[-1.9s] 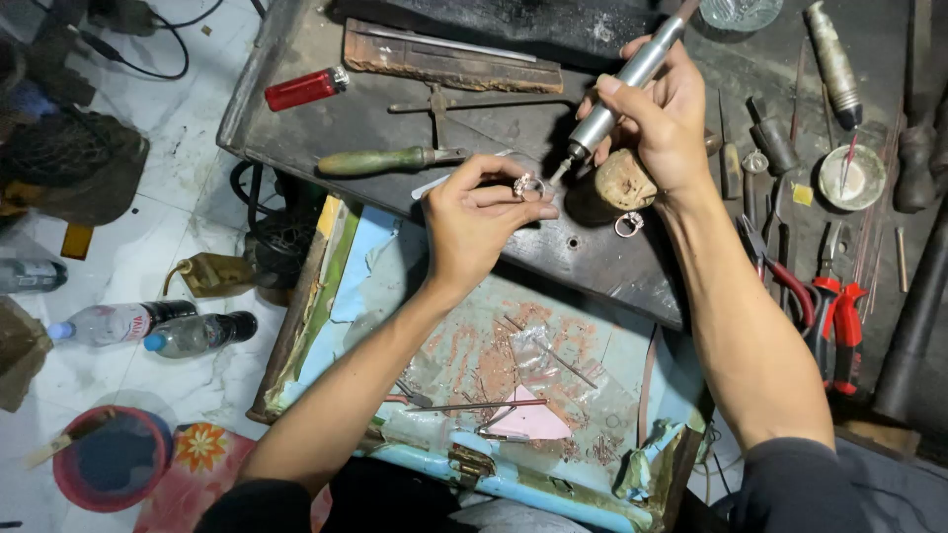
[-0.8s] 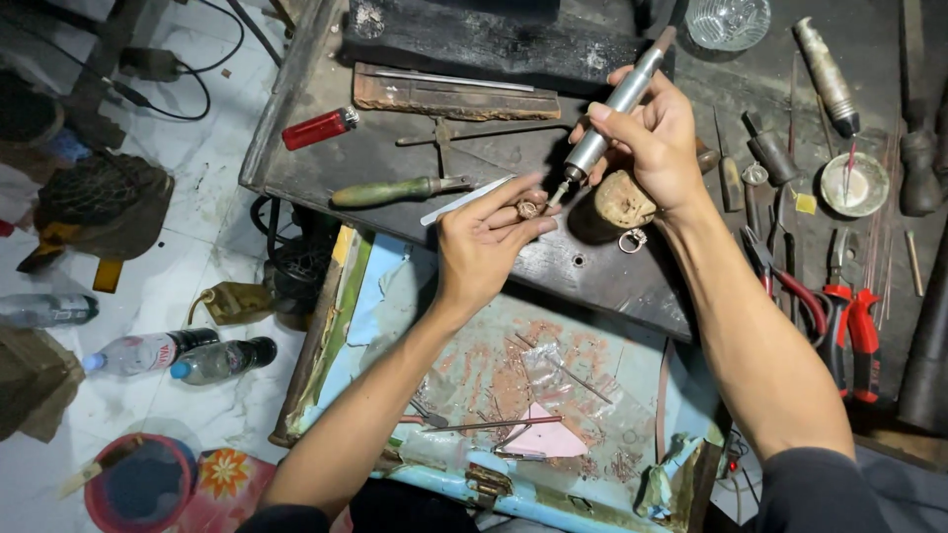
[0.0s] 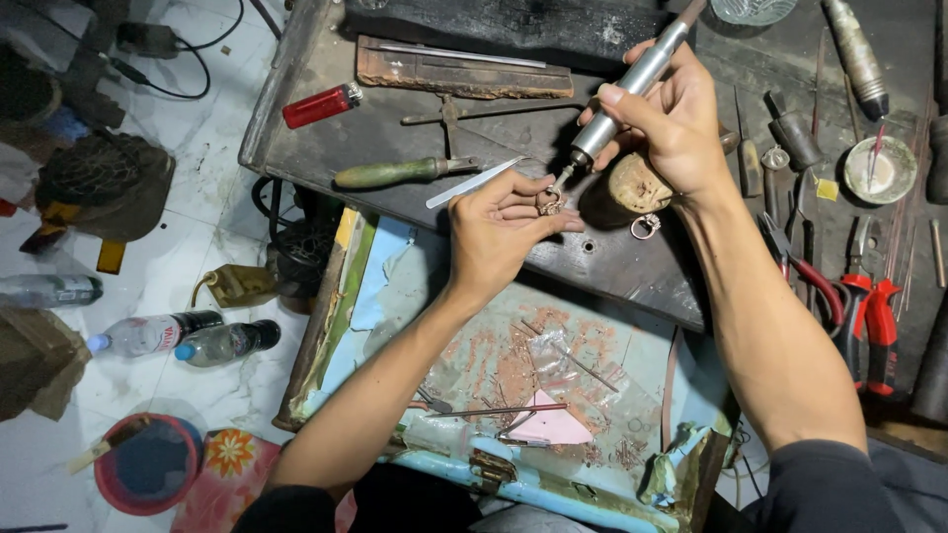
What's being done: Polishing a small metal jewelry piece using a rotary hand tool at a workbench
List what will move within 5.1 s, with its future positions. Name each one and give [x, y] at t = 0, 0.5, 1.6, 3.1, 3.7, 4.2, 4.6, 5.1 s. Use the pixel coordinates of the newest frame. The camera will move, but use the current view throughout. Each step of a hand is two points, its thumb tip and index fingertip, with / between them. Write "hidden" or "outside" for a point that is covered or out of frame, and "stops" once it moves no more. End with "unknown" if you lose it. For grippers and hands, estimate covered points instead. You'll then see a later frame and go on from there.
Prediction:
left hand: [579, 225]/[548, 200] [580, 223]/[543, 204] [576, 220]/[539, 207] [577, 222]/[557, 180] [578, 223]/[558, 180] [574, 224]/[564, 187] [578, 227]/[561, 188] [577, 223]/[555, 185]

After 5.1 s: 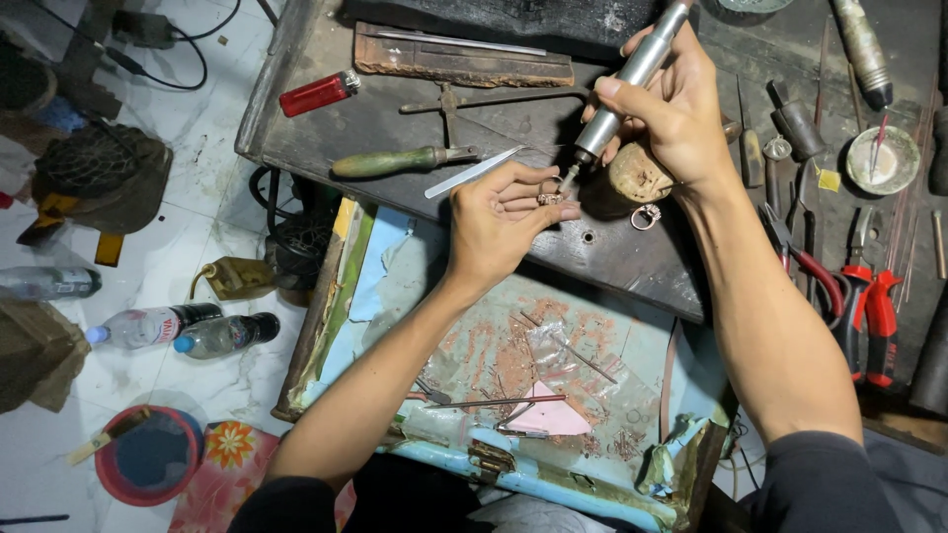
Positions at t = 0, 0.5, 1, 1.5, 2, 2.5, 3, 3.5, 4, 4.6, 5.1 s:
left hand: [578, 213]/[555, 175] [571, 208]/[537, 188] [577, 214]/[543, 188] [574, 209]/[556, 173] [575, 210]/[557, 176] [568, 205]/[552, 170] [572, 208]/[556, 175] [571, 209]/[557, 176] [572, 209]/[556, 176] [567, 206]/[553, 172] [560, 195]/[561, 164]
right hand: [596, 86]/[631, 53] [608, 74]/[639, 51] [604, 81]/[636, 48] [598, 84]/[631, 51] [599, 81]/[633, 50] [602, 79]/[636, 50] [601, 83]/[631, 51] [604, 76]/[633, 50] [598, 83]/[626, 53] [610, 72]/[640, 48] [614, 72]/[641, 49]

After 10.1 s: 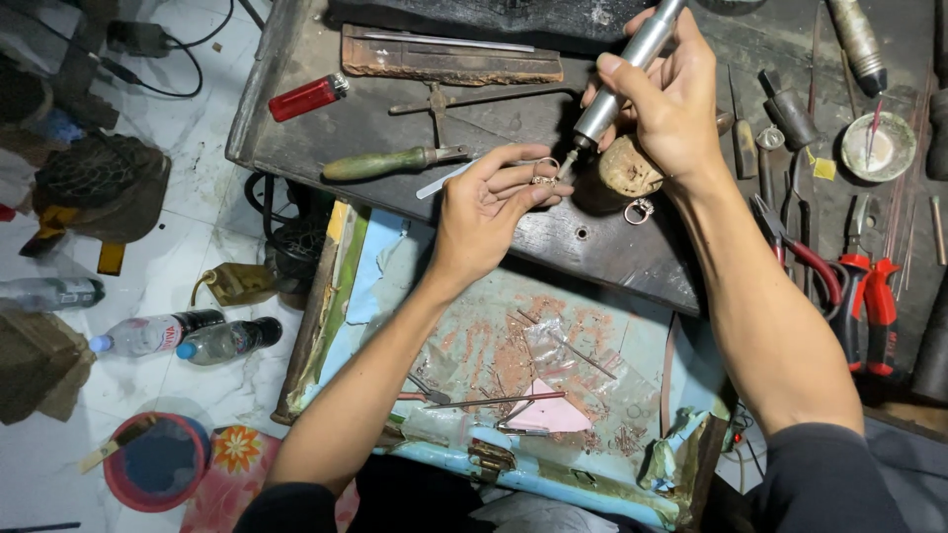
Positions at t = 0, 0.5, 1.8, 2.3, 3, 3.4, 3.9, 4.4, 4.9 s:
left hand: [546, 187]/[547, 157] [547, 187]/[556, 151] [544, 182]/[554, 163] [548, 187]/[557, 165] [550, 193]/[556, 172] [541, 182]/[544, 167] [543, 182]/[545, 164] [543, 181]/[535, 159] [553, 198]/[528, 187]

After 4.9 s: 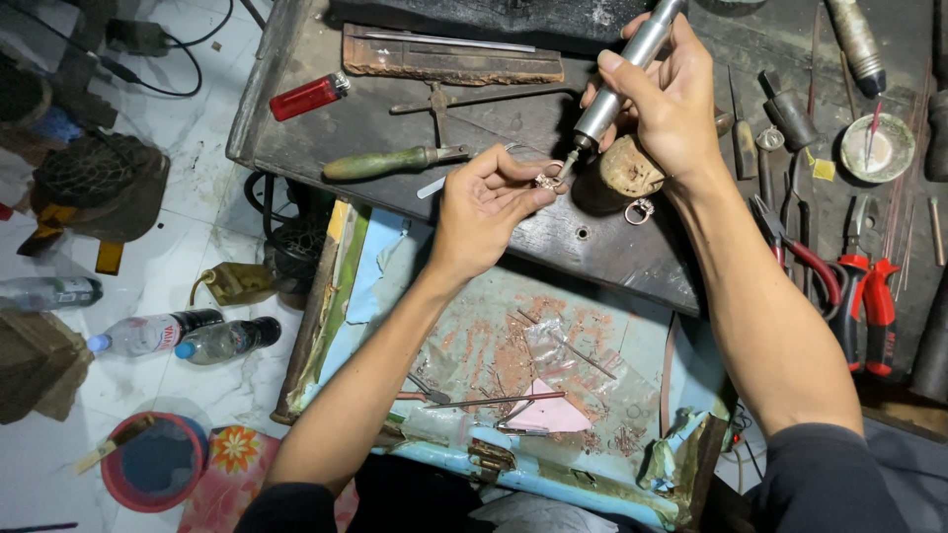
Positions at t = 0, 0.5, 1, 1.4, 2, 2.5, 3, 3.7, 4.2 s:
small ornate metal ring: [548, 178] [551, 183] [547, 178] [545, 172] [545, 173] [534, 161] [539, 170] [547, 176] [547, 178]
left hand: [554, 197]/[529, 187] [556, 199]/[529, 193] [554, 196]/[522, 190] [551, 194]/[516, 189] [554, 195]/[517, 191] [539, 177]/[538, 133] [555, 187]/[547, 154] [560, 195]/[537, 173] [562, 198]/[541, 172]

